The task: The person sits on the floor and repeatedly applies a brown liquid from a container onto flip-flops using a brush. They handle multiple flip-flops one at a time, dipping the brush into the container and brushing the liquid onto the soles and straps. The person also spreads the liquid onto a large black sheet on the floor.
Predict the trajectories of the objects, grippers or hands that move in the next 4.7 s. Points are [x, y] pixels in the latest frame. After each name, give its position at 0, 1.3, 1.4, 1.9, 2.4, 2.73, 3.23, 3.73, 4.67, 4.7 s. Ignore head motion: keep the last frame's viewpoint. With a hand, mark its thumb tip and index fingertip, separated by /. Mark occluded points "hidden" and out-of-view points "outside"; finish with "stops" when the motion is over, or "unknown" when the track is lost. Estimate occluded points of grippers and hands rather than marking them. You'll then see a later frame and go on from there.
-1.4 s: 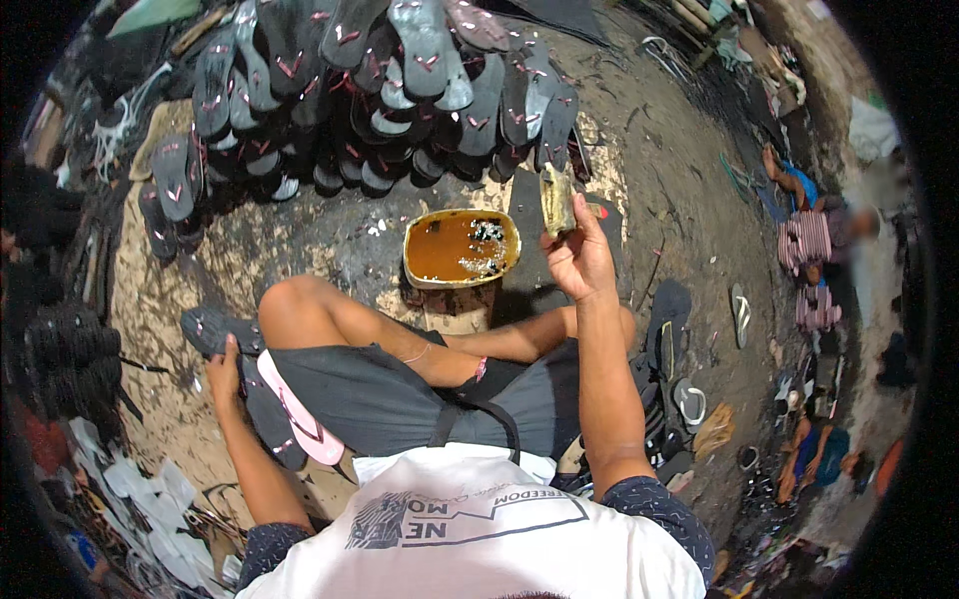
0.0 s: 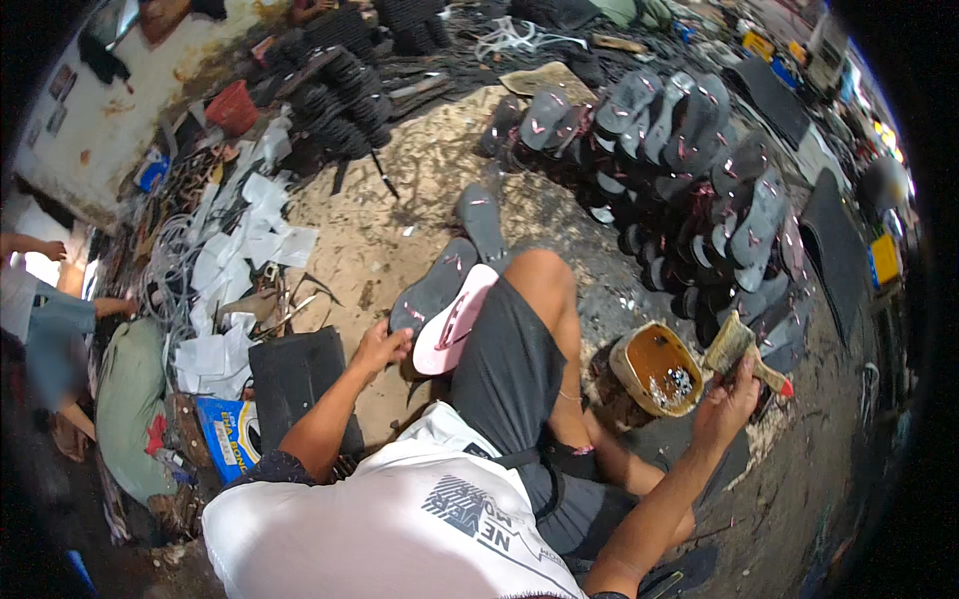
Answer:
red-tipped wooden brush: [745, 355] [747, 391] [746, 388] [739, 392] [732, 396] [731, 399] [736, 403] [711, 393] [737, 338] [724, 349]
pink flip-flop with black sole: [454, 319] [454, 319] [454, 319] [488, 286] [455, 301] [428, 290] [395, 228] [552, 313] [690, 369] [694, 367]
pink flip-flop with black sole: [432, 288] [451, 284] [476, 266] [463, 321] stops
left hand: [408, 329]/[405, 326] [461, 269]/[435, 254] [499, 274]/[460, 244] [507, 267]/[501, 253] [501, 273]/[498, 261] [467, 251]/[431, 224] [405, 190]/[405, 173] [464, 313]/[448, 280] [642, 305]/[670, 327] [642, 303]/[672, 326]
right hand: [751, 362]/[743, 352] [746, 392]/[746, 385] [744, 388]/[743, 382] [742, 392]/[738, 385] [740, 398]/[733, 389] [738, 402]/[732, 396] [741, 409]/[738, 402] [699, 388]/[704, 380] [710, 334]/[722, 330] [697, 347]/[710, 342]

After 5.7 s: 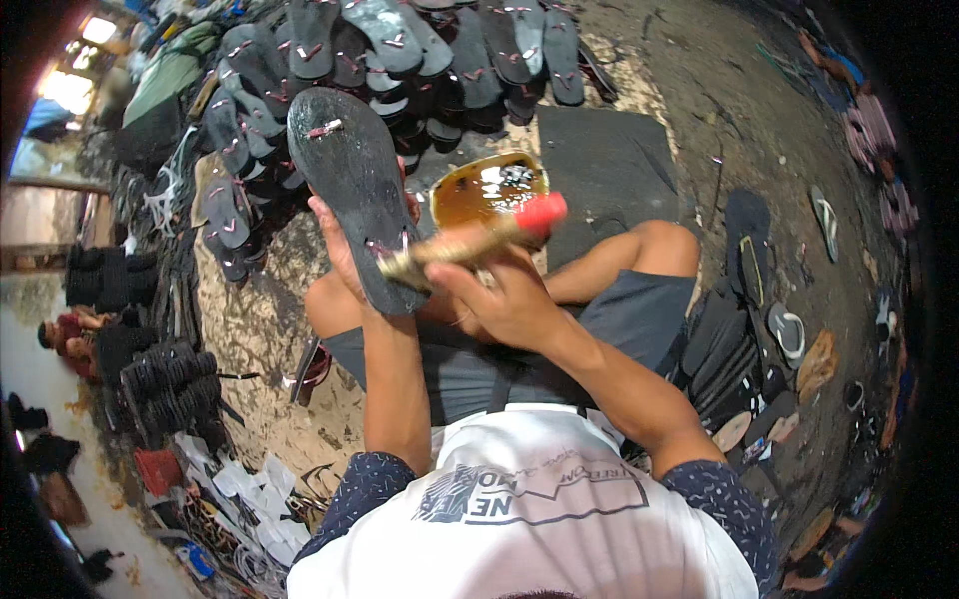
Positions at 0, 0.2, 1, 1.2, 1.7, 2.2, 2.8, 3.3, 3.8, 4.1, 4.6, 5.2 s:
red-tipped wooden brush: [469, 241] [464, 262] [594, 116] [584, 120] [642, 121] [563, 126] [561, 171] [597, 121] [419, 187] [466, 148] [458, 270] [432, 286]
pink flip-flop with black sole: [357, 198] [363, 183] [273, 306] [253, 322] [213, 206] [217, 203] stops
pink flip-flop with black sole: [309, 370] [309, 370] [309, 370] [309, 370] [309, 370] [312, 355] [306, 329] [264, 336] [388, 246] [389, 251] [330, 212] [289, 206]
left hand: [304, 212]/[358, 161] [309, 186]/[357, 143] [270, 334]/[293, 317] [276, 350]/[274, 342] [221, 236]/[216, 237] [309, 382]/[301, 370] [310, 368]/[299, 363] [291, 323]/[280, 300] [337, 259]/[374, 220] [330, 279]/[374, 231] [294, 214]/[334, 176] [273, 213]/[315, 173]
right hand: [435, 278]/[431, 254] [431, 297]/[425, 270] [574, 120]/[575, 106] [563, 120]/[563, 113] [623, 122]/[625, 116] [541, 138]/[546, 125] [574, 178]/[566, 162] [585, 122]/[577, 111] [394, 240]/[390, 210] [422, 179]/[418, 158] [418, 305]/[409, 281] [401, 316]/[377, 289]

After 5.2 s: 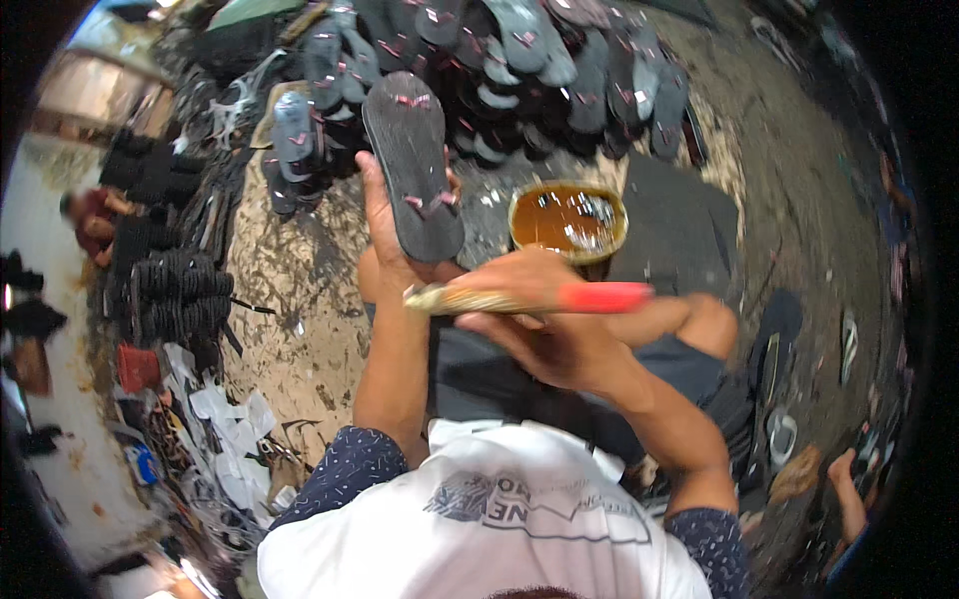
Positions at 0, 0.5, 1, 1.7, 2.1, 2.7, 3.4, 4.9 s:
red-tipped wooden brush: [521, 298] [636, 220] [716, 240] [726, 246] [674, 192] [575, 207] [740, 169] [556, 146]
pink flip-flop with black sole: [414, 168] [308, 274] [258, 147] [292, 126] stops
pink flip-flop with black sole: [364, 337] [364, 337] [364, 337] [364, 337] [308, 298] [403, 289] [470, 216] [539, 201]
left hand: [362, 162]/[420, 138] [294, 313]/[317, 298] [261, 184]/[258, 183] [335, 245]/[327, 236] [348, 320]/[326, 298] [368, 305]/[351, 259] [382, 228]/[420, 206] [468, 181]/[519, 154]
right hand: [478, 315]/[470, 283] [615, 219]/[618, 205] [701, 235]/[703, 228] [711, 236]/[716, 244] [656, 191]/[660, 186] [582, 218]/[589, 204] [733, 157]/[728, 146] [527, 193]/[533, 166]

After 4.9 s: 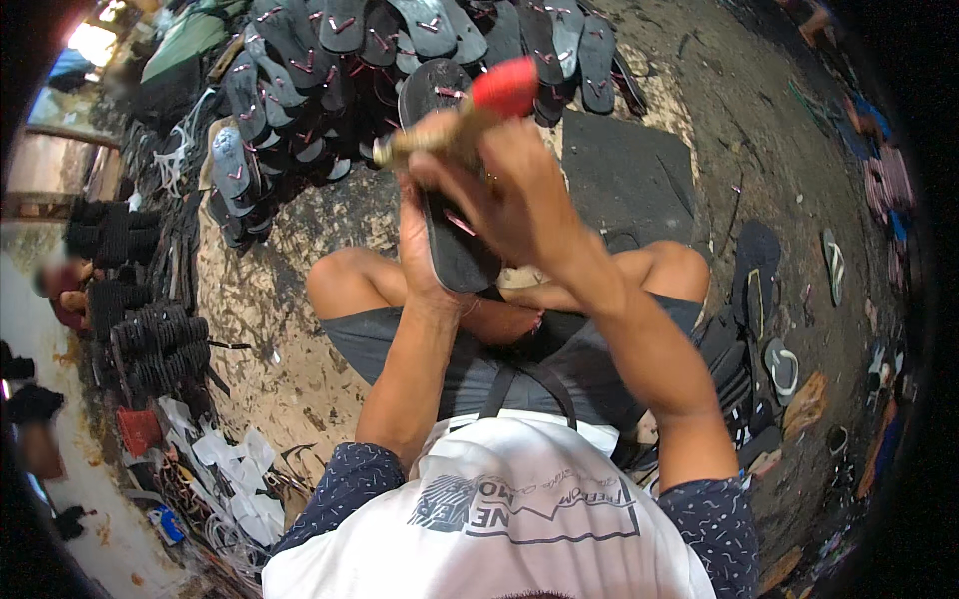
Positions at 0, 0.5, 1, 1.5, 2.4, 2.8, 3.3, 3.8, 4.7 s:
red-tipped wooden brush: [454, 120] [690, 120] [650, 133] [701, 178] [797, 376] [787, 302] [746, 299] [745, 261] [828, 293]
pink flip-flop with black sole: [448, 180] [231, 236] [237, 292] [225, 74] outside stops
black rubber sole piece: [757, 274] [757, 274] [757, 274] [757, 274] [757, 274] [757, 274] [757, 274] [731, 247] [865, 279]
left hand: [384, 177]/[427, 137] [218, 255]/[246, 221] [258, 328]/[261, 315] [238, 120]/[234, 115] [189, 164]/[210, 189] [289, 89]/[302, 108] [295, 96]/[310, 111] [517, 65]/[518, 98] [806, 239]/[777, 175]
right hand: [435, 175]/[433, 146] [653, 111]/[658, 64] [621, 127]/[629, 104] [676, 164]/[687, 150] [805, 368]/[799, 364] [791, 291]/[785, 295] [762, 298]/[749, 302] [757, 254]/[745, 260] [854, 319]/[839, 287]

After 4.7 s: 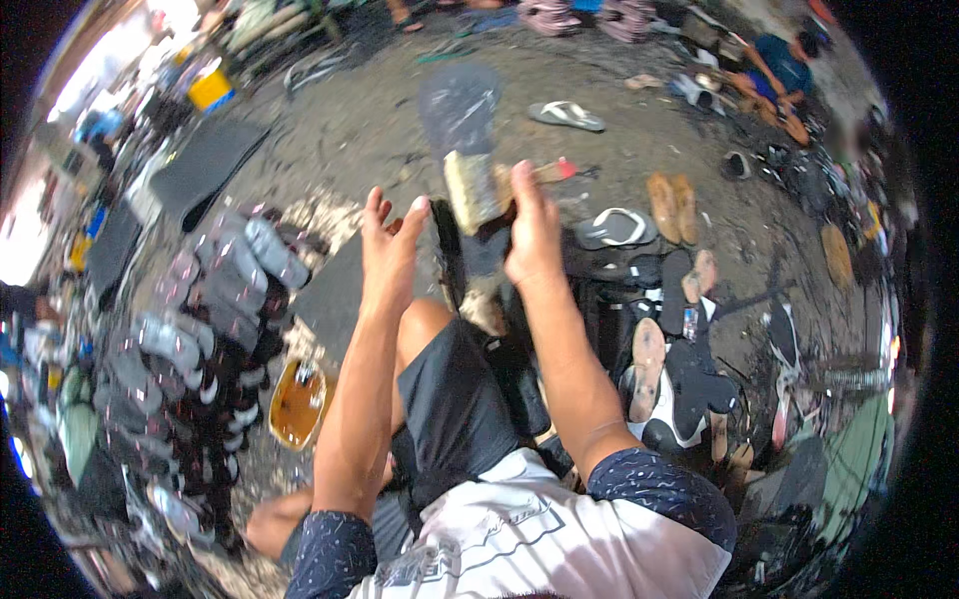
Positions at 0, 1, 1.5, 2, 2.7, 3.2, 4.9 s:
red-tipped wooden brush: [502, 183] [338, 244] outside outside outside stops
yellow glue container: [300, 403] [300, 403] [300, 403] [300, 403] [300, 403] [304, 404] [228, 95]
black rubber sole piece: [466, 150] [345, 280] outside outside outside stops
flat gray glue scraper: hidden hidden [478, 294] [446, 264] [385, 207] [353, 235] [247, 2]
left hand: [421, 206]/[381, 195] [292, 264]/[260, 218] outside outside [264, 523]/[249, 518] [275, 426]/[291, 418] [187, 145]/[212, 164]
right hand: [528, 163]/[500, 167] [399, 198]/[410, 164] [497, 242]/[503, 219] [444, 302]/[453, 280] [415, 163]/[402, 161] [387, 205]/[384, 196] [283, 8]/[285, 46]

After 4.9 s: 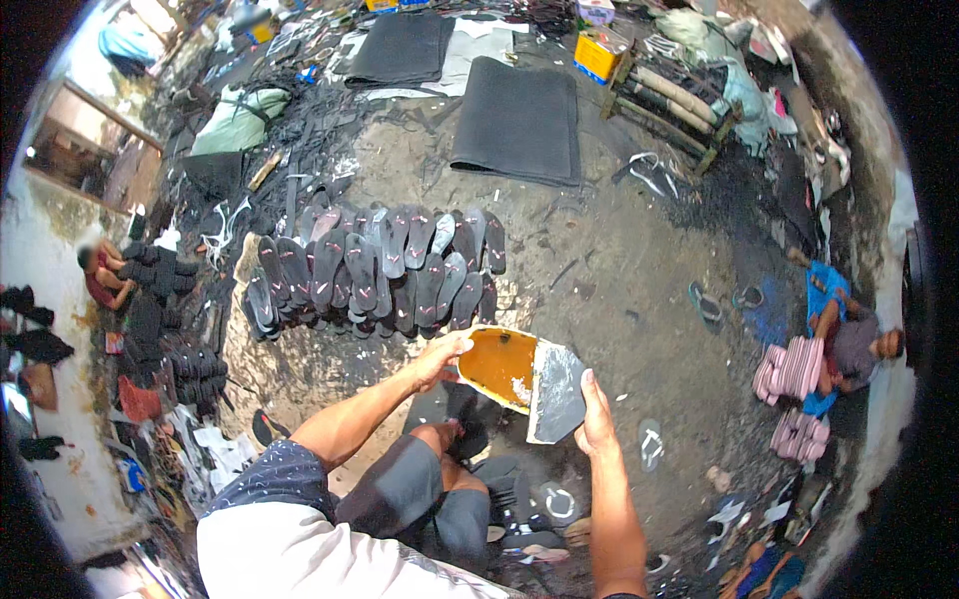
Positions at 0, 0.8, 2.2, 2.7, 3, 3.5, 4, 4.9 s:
yellow glue container: [506, 368] [604, 219] [602, 202] [602, 202] [602, 202] [602, 202] [602, 202] [590, 164]
flat gray glue scraper: [557, 392] [628, 232] [623, 218] [623, 218] [623, 218] [623, 218] [623, 218] [624, 193]
large black rubber sheet: [518, 121] [518, 121] [523, 139] [523, 120] [488, 115] [459, 150] stops
left hand: [469, 341]/[477, 331] [566, 196]/[575, 216] [490, 138]/[495, 151] [472, 114]/[457, 128] [435, 29]/[440, 52] [361, 126]/[357, 120] [491, 168]/[483, 173] [566, 169]/[562, 179]
right hand: [590, 371]/[567, 368] [641, 223]/[624, 230] [564, 170]/[547, 185] [528, 90]/[531, 92] [444, 110]/[447, 94] [479, 153]/[480, 153] [620, 205]/[630, 214] [636, 188]/[634, 192]

